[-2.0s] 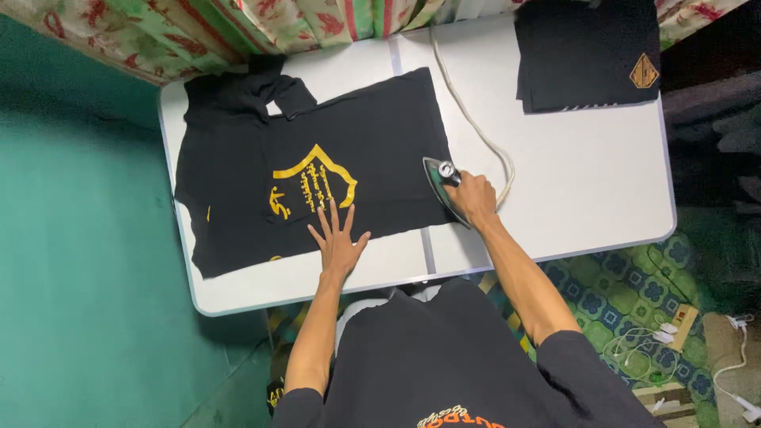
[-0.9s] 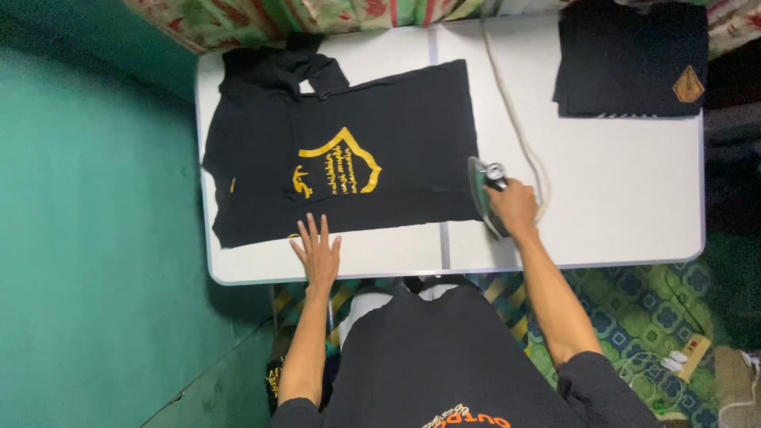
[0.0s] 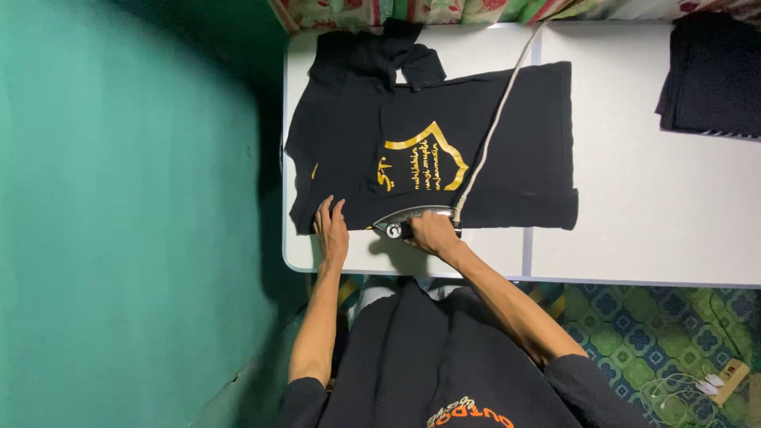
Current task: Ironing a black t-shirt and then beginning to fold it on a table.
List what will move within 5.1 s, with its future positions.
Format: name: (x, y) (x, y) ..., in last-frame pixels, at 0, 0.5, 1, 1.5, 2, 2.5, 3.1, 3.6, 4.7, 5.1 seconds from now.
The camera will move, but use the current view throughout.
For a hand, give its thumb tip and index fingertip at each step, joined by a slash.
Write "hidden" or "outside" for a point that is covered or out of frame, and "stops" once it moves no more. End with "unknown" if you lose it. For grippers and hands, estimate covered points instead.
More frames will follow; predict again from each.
corded clothes iron: (413, 224) (446, 214) (464, 212) (560, 202) (551, 189) (607, 193) (651, 176) (566, 186) (422, 197) (366, 216)
left hand: (339, 217)/(343, 200) (350, 218)/(330, 194) (398, 216)/(390, 192) (363, 206)/(339, 186) (459, 205)/(445, 177) (514, 194)/(500, 160) (567, 212)/(564, 167) (493, 203)/(479, 175) (332, 245)/(313, 237) (314, 243)/(309, 237)
right hand: (413, 228)/(420, 229) (446, 221)/(457, 217) (460, 214)/(471, 212) (556, 198)/(570, 201) (551, 193)/(559, 193) (608, 189)/(614, 198) (651, 169)/(658, 181) (564, 185)/(573, 189) (425, 207)/(435, 188) (377, 218)/(384, 216)

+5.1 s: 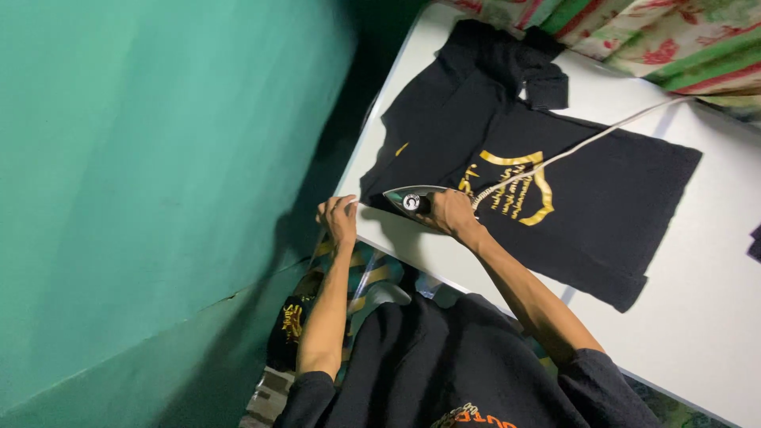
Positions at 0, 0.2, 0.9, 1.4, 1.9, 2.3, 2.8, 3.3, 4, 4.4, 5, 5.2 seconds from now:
corded clothes iron: (424, 204) (406, 208) (399, 205) (427, 199) (401, 213) (457, 211) (395, 217) (460, 218) (490, 232) (499, 234) (578, 275) (603, 284)
left hand: (356, 205)/(354, 197) (357, 201)/(357, 199) (356, 199)/(346, 201) (355, 203)/(344, 201) (354, 203)/(345, 200) (355, 201)/(343, 199) (357, 203)/(344, 200) (355, 198)/(346, 191) (408, 199)/(403, 169) (428, 205)/(422, 173) (411, 197)/(410, 170) (414, 198)/(412, 171)
right hand: (435, 212)/(442, 212) (411, 207)/(419, 211) (406, 210)/(411, 209) (435, 207)/(440, 213) (407, 216)/(411, 218) (455, 216)/(469, 216) (402, 221)/(407, 223) (460, 223)/(475, 225) (488, 235)/(503, 238) (492, 237)/(507, 238) (575, 268)/(586, 281) (604, 277)/(610, 289)

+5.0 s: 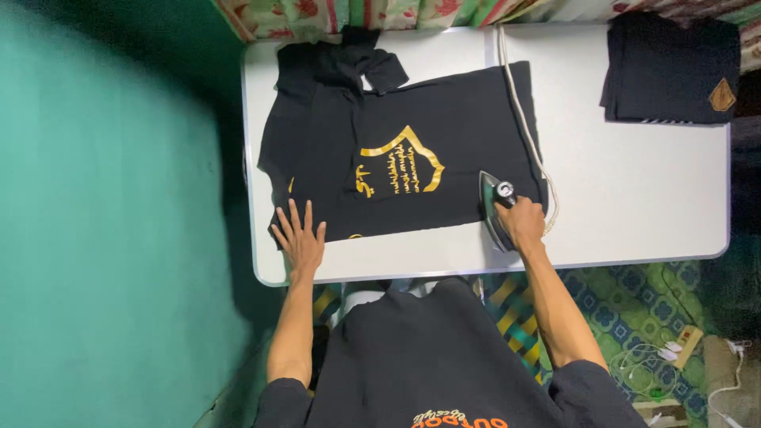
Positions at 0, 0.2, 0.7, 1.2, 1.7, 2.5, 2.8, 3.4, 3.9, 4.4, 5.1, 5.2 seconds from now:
corded clothes iron: (501, 207) (524, 203) (524, 199) (538, 196) (576, 195) (354, 229) (339, 233) (351, 212) (341, 225) (339, 213) (354, 183) (342, 186)
left hand: (324, 224)/(309, 202) (327, 224)/(310, 202) (445, 224)/(422, 193) (470, 215)/(460, 187) (418, 225)/(399, 200) (303, 250)/(297, 248) (297, 256)/(292, 253) (297, 253)/(289, 254) (297, 253)/(288, 254) (322, 241)/(294, 220) (327, 219)/(301, 199) (333, 218)/(302, 203)
right hand: (494, 203)/(511, 208) (520, 198)/(533, 203) (524, 198)/(534, 200) (537, 194)/(544, 196) (570, 188)/(583, 195) (361, 231)/(369, 223) (347, 232)/(352, 229) (360, 210)/(369, 212) (350, 231)/(355, 227) (348, 211)/(353, 211) (366, 182)/(372, 183) (353, 187)/(359, 185)

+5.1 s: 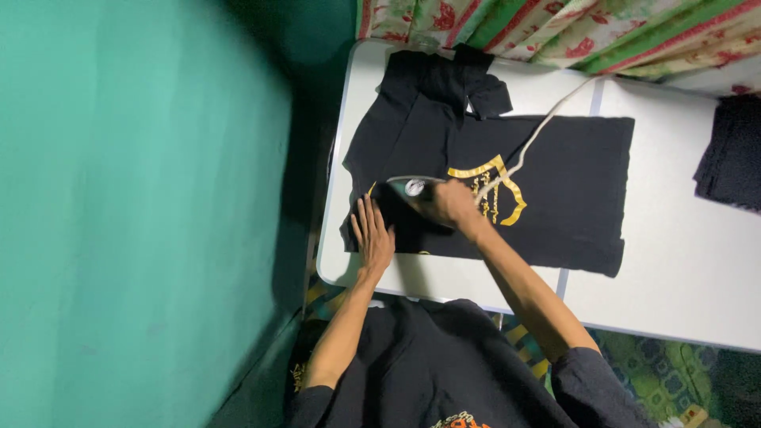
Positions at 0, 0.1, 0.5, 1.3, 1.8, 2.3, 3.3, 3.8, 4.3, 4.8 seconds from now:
corded clothes iron: (426, 197) (412, 197) (455, 166) (421, 159) (455, 149) (470, 195) (489, 164) (453, 144) (447, 146) (433, 159)
left hand: (391, 227)/(374, 200) (396, 226)/(372, 204) (400, 220)/(369, 195) (428, 201)/(381, 172) (393, 202)/(376, 181) (397, 211)/(368, 192) (433, 199)/(397, 172) (436, 199)/(403, 165) (430, 197)/(399, 168) (388, 208)/(368, 186)
right hand: (439, 201)/(444, 203) (424, 201)/(428, 201) (469, 167)/(469, 171) (434, 160)/(439, 161) (465, 153)/(472, 155) (476, 201)/(486, 205) (496, 171)/(506, 170) (467, 146)/(472, 150) (460, 146)/(465, 153) (446, 164)/(450, 169)

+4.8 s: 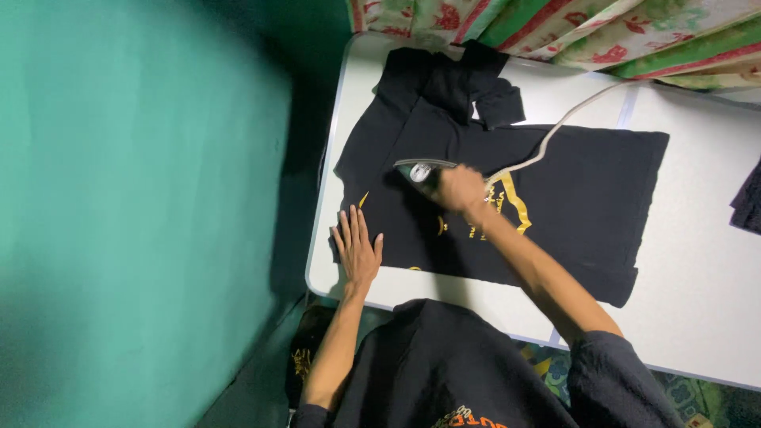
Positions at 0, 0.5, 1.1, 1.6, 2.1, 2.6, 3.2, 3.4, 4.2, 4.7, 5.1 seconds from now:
corded clothes iron: (430, 181) (449, 175) (444, 196) (423, 194) (442, 152) (414, 180) (447, 124) (441, 132) (457, 138) (436, 186) (468, 149)
right hand: (445, 186)/(449, 192) (467, 178)/(472, 183) (458, 203)/(464, 209) (438, 200)/(444, 202) (457, 152)/(461, 164) (426, 181)/(433, 186) (462, 123)/(470, 125) (455, 132)/(465, 137) (467, 139)/(478, 142) (451, 190)/(458, 202) (487, 145)/(493, 147)

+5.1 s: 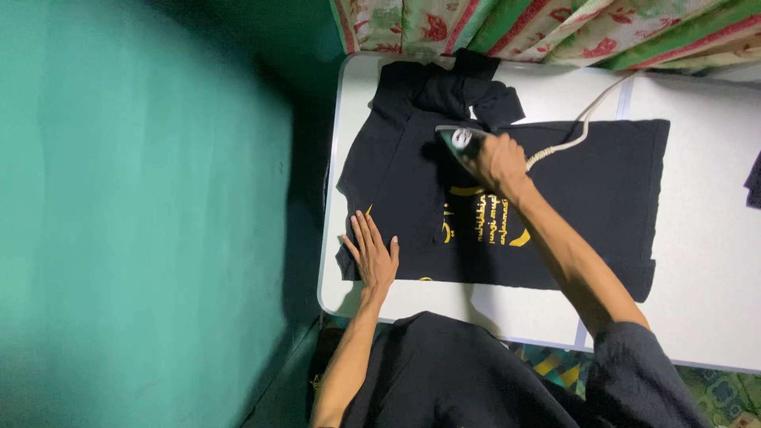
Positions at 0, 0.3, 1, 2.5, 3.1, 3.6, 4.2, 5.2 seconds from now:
corded clothes iron: (468, 151) (460, 192) (475, 189) (450, 142) (404, 218) (452, 154) (435, 134) (440, 198)
left hand: (395, 236)/(368, 217) (442, 227)/(420, 197) (434, 218)/(420, 192) (378, 242)/(349, 225) (354, 234)/(338, 215) (353, 232)/(341, 214) (386, 224)/(361, 204) (381, 276)/(348, 257)
right hand: (487, 146)/(493, 146) (472, 197)/(478, 194) (483, 192)/(491, 193) (464, 141)/(470, 144) (414, 222)/(423, 221) (470, 152)/(479, 149) (448, 129)/(456, 137) (459, 190)/(462, 200)

